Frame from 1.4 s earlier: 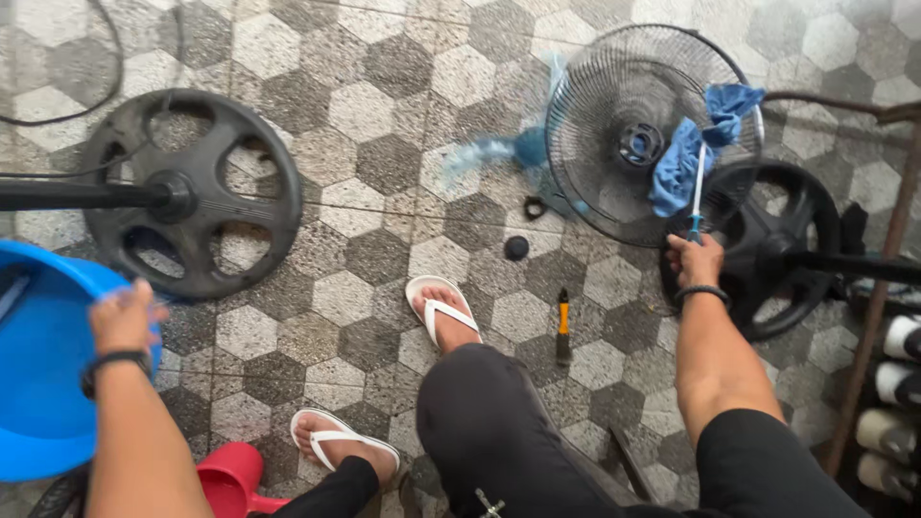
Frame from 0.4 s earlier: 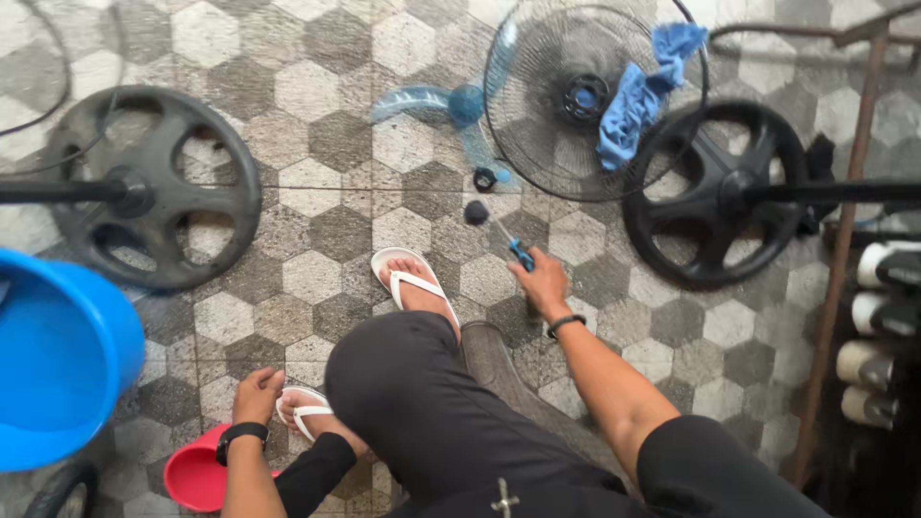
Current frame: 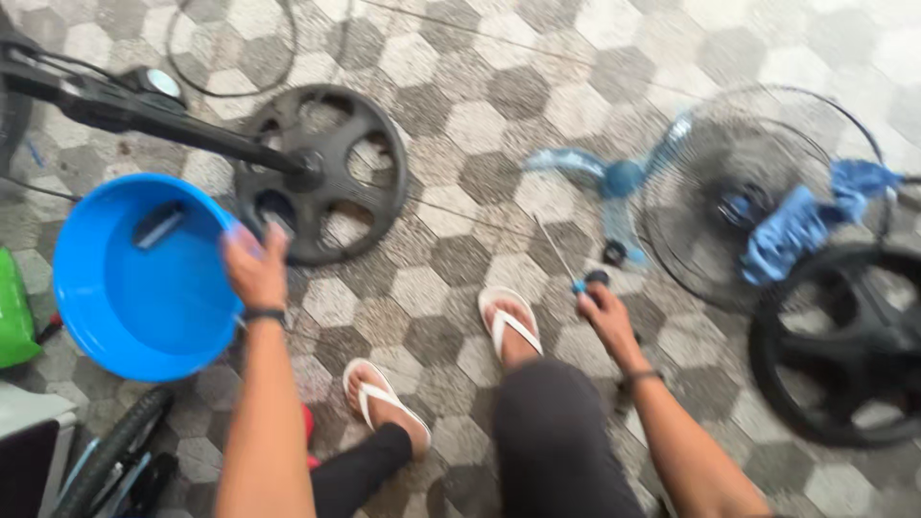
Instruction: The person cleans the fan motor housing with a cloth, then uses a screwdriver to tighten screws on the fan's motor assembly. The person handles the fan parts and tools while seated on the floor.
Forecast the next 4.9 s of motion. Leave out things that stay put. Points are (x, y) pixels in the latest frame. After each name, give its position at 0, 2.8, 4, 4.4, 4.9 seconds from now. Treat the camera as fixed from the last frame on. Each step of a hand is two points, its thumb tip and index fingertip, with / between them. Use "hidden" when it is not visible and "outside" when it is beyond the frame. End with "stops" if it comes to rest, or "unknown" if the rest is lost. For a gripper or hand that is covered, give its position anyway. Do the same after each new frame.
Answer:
blue-handled screwdriver: (576, 283) (654, 410) (622, 476) (600, 274) (571, 253)
black fan stand with bare motor: (273, 158) (314, 215) (352, 208) stops
left hand: (277, 230)/(252, 238) (186, 95)/(206, 75) unknown
right hand: (580, 298)/(581, 298) (662, 420)/(663, 419) (617, 486)/(622, 468) (596, 286)/(593, 294) (574, 261)/(572, 266)

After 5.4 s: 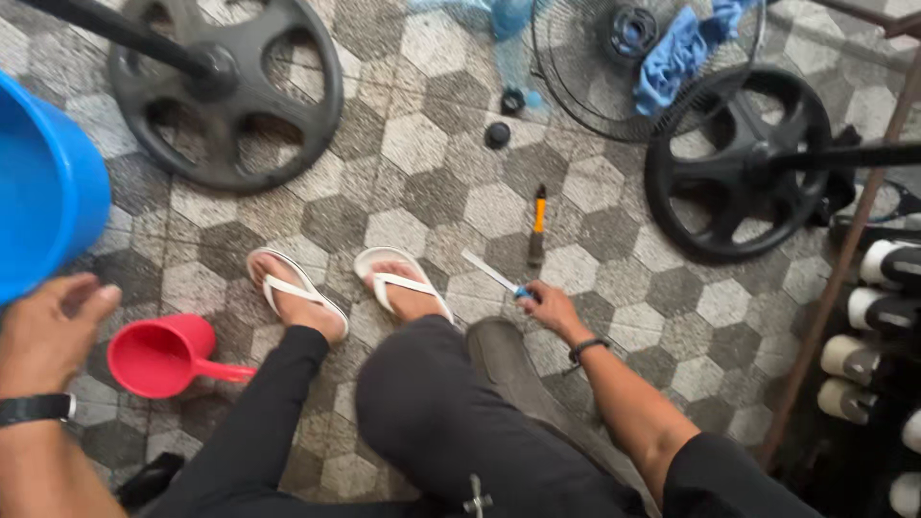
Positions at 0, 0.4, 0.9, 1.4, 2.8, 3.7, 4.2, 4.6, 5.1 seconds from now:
blue-handled screwdriver: (517, 289) (535, 340) (567, 315) (554, 280) (466, 214) (434, 201) (198, 284) (273, 260) (430, 187)
orange-handled brush: (538, 224) (538, 224) (538, 224) (538, 224) (447, 194) (124, 337) (264, 443) (312, 482) (297, 463)
left hand: (108, 299)/(83, 289) (39, 346)/(11, 340) (203, 288)/(183, 282) (184, 305)/(167, 300) (438, 218)/(430, 206) (152, 348)/(153, 350) (282, 436)/(296, 444) (327, 473)/(333, 479) (265, 476)/(260, 486)
right hand: (522, 301)/(528, 295) (537, 348)/(542, 337) (554, 311)/(554, 320) (539, 283)/(557, 288) (460, 224)/(464, 223) (438, 211)/(439, 208) (209, 299)/(203, 272) (279, 273)/(286, 253) (428, 209)/(445, 190)

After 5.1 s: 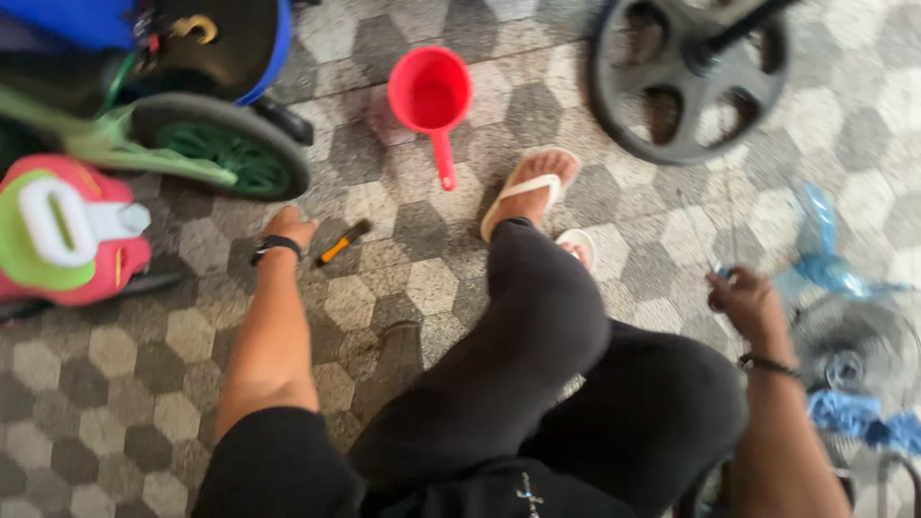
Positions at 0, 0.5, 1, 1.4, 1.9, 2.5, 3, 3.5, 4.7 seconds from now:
blue-handled screwdriver: (719, 270) (635, 449) (710, 396) (711, 302) (720, 263) (672, 263) (670, 236) (615, 191) (729, 239)
round black blade cap: (706, 265) (706, 265) (706, 265) (706, 265) (706, 265) (675, 257) (667, 235) (600, 180) (684, 239)
black plastic ring nut: (732, 263) (732, 263) (732, 263) (732, 263) (714, 269) (675, 265) hidden hidden hidden
left hand: (321, 220)/(302, 218) (464, 139)/(452, 128) (557, 138)/(548, 123) (563, 131)/(565, 116) (556, 210)/(555, 202) (589, 240)/(585, 232) (610, 232)/(604, 232) (607, 173)/(599, 189) (681, 213)/(680, 212)
right hand: (706, 278)/(714, 281) (626, 443)/(626, 446) (711, 377)/(693, 379) (703, 293)/(702, 306) (710, 262)/(722, 268) (661, 267)/(682, 262) (657, 243)/(676, 239) (609, 207)/(632, 178) (710, 228)/(710, 229)

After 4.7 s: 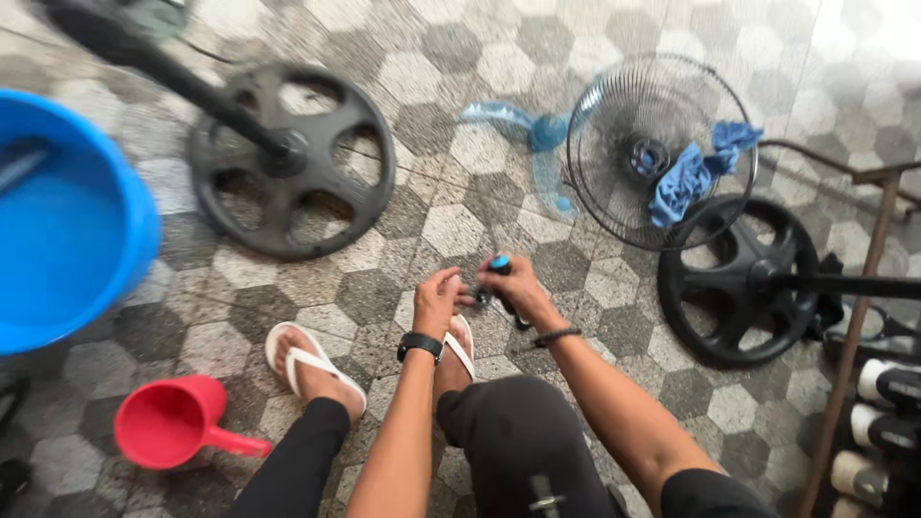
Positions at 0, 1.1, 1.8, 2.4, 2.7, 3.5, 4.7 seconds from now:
blue-handled screwdriver: (499, 266) (254, 372) (320, 368) (348, 361) (255, 356) (12, 147) outside
black fan stand with bare motor: (266, 141) (266, 141) (266, 141) (266, 141) (266, 141) (209, 9) outside
left hand: (457, 282)/(460, 274) (50, 270)/(76, 259) (100, 301)/(121, 293) (138, 298)/(157, 289) (28, 163)/(64, 161) outside outside
right hand: (479, 277)/(482, 275) (268, 408)/(254, 347) (334, 399)/(323, 340) (366, 393)/(348, 343) (254, 397)/(247, 336) outside/(6, 152) outside

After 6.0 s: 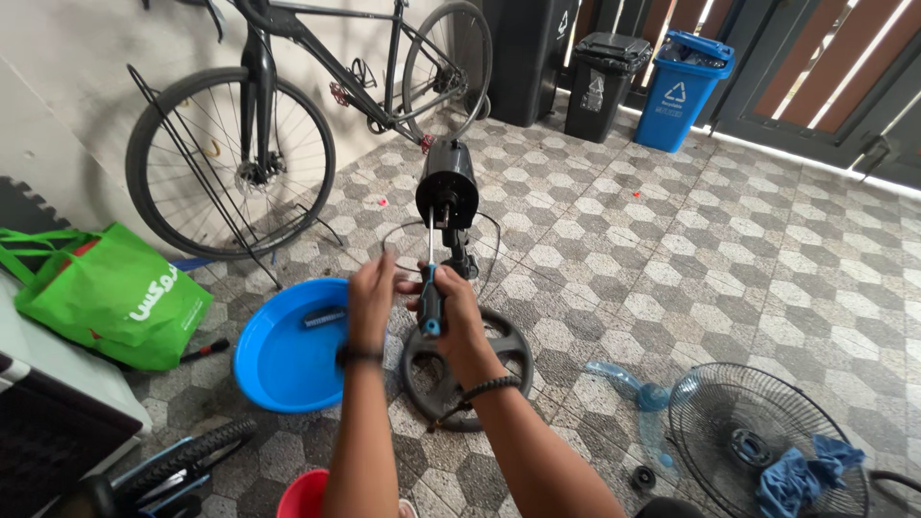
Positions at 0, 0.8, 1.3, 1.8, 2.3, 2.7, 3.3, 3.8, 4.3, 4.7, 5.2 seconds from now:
blue-handled screwdriver: (430, 281) (410, 275) (417, 279) (408, 276) (413, 281) (407, 277) (426, 275) (443, 285) (470, 350) (476, 368) (457, 350)
black fan stand with bare motor: (459, 259) (459, 259) (459, 259) (459, 259) (459, 259) (459, 259) (443, 245) (453, 259) (465, 297) (473, 330) (473, 330)
left hand: (390, 252)/(404, 272) (413, 306)/(396, 284) (425, 317)/(407, 281) (422, 304)/(395, 278) (420, 309)/(394, 274) (413, 303)/(392, 278) (442, 248)/(445, 252) (462, 262)/(456, 274) (459, 294)/(457, 300) (456, 277)/(466, 290) (453, 272)/(465, 284)
right hand: (439, 266)/(419, 263) (418, 264)/(410, 255) (413, 259)/(405, 261) (417, 261)/(407, 258) (411, 256)/(404, 262) (414, 257)/(404, 256) (433, 249)/(419, 244) (450, 260)/(434, 252) (481, 327)/(460, 312) (483, 340)/(464, 319) (458, 444)/(447, 410)

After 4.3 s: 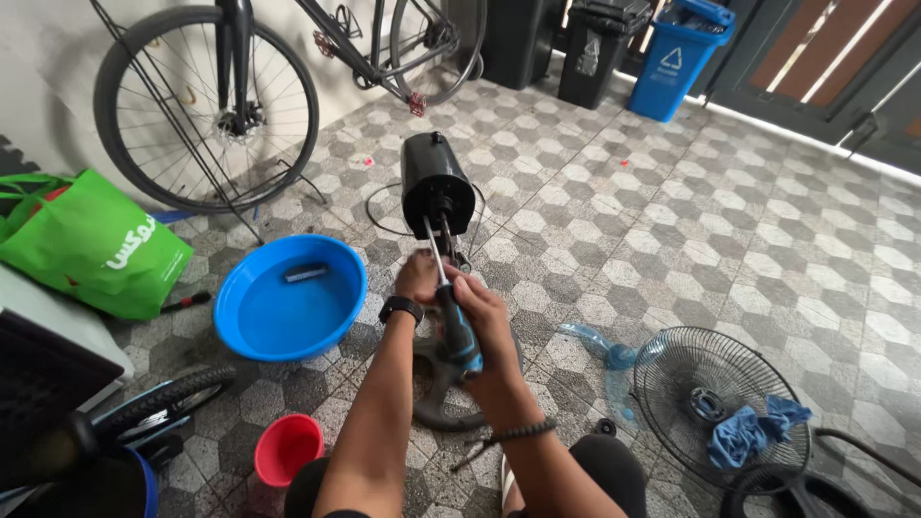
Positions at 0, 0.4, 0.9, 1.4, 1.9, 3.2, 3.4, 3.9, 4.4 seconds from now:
blue-handled screwdriver: (448, 299) (452, 317) (435, 300) (448, 295) (450, 295) (452, 303) (457, 296) (451, 294) (432, 287)
black fan stand with bare motor: (449, 252) (448, 278) stops
left hand: (445, 250)/(443, 257) (439, 229)/(449, 244) (436, 225)/(448, 238) (436, 226)/(445, 239) (438, 225)/(446, 240) (447, 277)/(461, 287) (437, 283)/(460, 284) (435, 269)/(461, 278) (388, 215)/(405, 231)
right hand: (458, 277)/(439, 262) (459, 289)/(443, 269) (430, 387)/(418, 353) (446, 384)/(440, 334) (455, 375)/(456, 341) (457, 372)/(465, 324) (456, 365)/(465, 324) (448, 372)/(451, 321) (429, 380)/(429, 366)

